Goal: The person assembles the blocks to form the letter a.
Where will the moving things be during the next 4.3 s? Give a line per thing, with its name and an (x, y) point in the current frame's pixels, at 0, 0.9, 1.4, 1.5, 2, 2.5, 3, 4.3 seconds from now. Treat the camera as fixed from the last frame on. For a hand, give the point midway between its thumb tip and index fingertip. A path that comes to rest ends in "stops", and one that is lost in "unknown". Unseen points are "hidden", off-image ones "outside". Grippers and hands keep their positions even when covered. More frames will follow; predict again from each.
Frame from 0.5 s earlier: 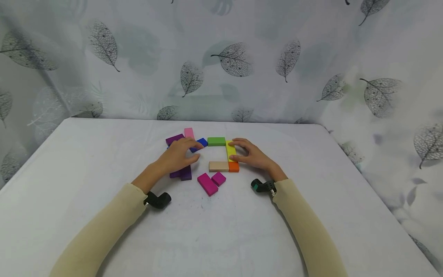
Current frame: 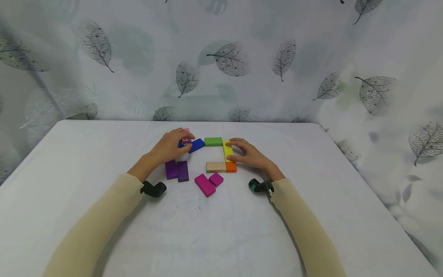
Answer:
light pink block: (186, 135) (187, 135) (186, 135) (186, 135) (187, 134) (184, 132) (185, 131) (196, 145)
left hand: (194, 142) (188, 136) (188, 135) (188, 135) (189, 135) (186, 132) (187, 131) (197, 148)

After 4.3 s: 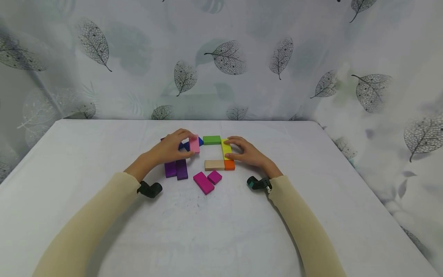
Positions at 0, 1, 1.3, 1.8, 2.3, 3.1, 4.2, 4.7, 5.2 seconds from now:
light pink block: (195, 144) (199, 162) (198, 163) (196, 165) (196, 166) (194, 165) stops
left hand: (196, 146) (200, 164) (199, 166) (200, 168) (200, 168) (198, 166) (194, 168) stops

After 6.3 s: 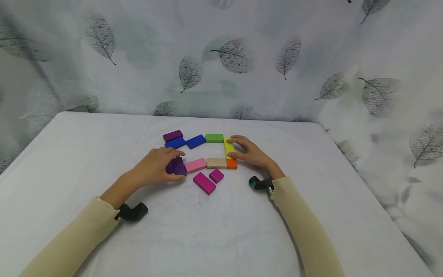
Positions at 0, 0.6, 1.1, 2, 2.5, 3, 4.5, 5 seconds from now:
dark purple block: (180, 166) (178, 168) (180, 168) (178, 179) (179, 186) (179, 184) (185, 187) (185, 187)
left hand: (185, 167) (182, 169) (183, 169) (183, 179) (185, 188) (184, 185) (191, 180) (201, 181)

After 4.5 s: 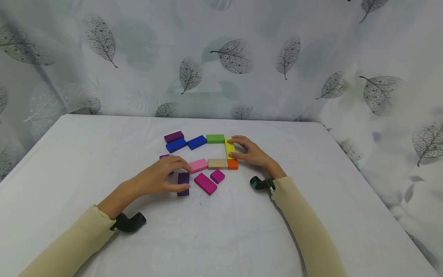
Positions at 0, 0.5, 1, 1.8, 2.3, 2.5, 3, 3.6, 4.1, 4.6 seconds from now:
long magenta block: (206, 183) (206, 183) (206, 184) (206, 190) (205, 195) (202, 197) (202, 199) stops
left hand: (192, 181) (202, 182) (206, 184) (207, 190) (206, 196) (205, 198) (205, 200) (200, 202) (200, 202) (200, 195)

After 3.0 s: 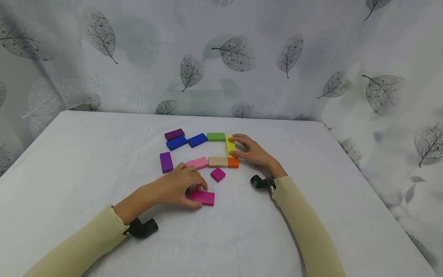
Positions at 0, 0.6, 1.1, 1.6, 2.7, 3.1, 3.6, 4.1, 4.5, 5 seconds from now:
left hand: (205, 199) (201, 200) (201, 201) (201, 194) (179, 171) (170, 168) stops

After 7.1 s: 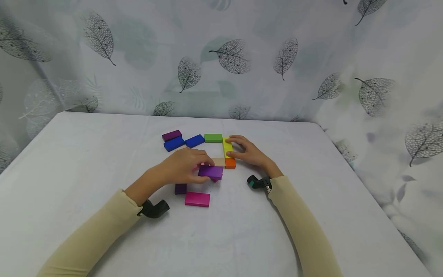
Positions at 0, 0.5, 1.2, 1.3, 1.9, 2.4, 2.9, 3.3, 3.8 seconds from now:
bright violet block: (210, 172) (220, 185) (223, 200) stops
left hand: (213, 174) (221, 187) (225, 202) stops

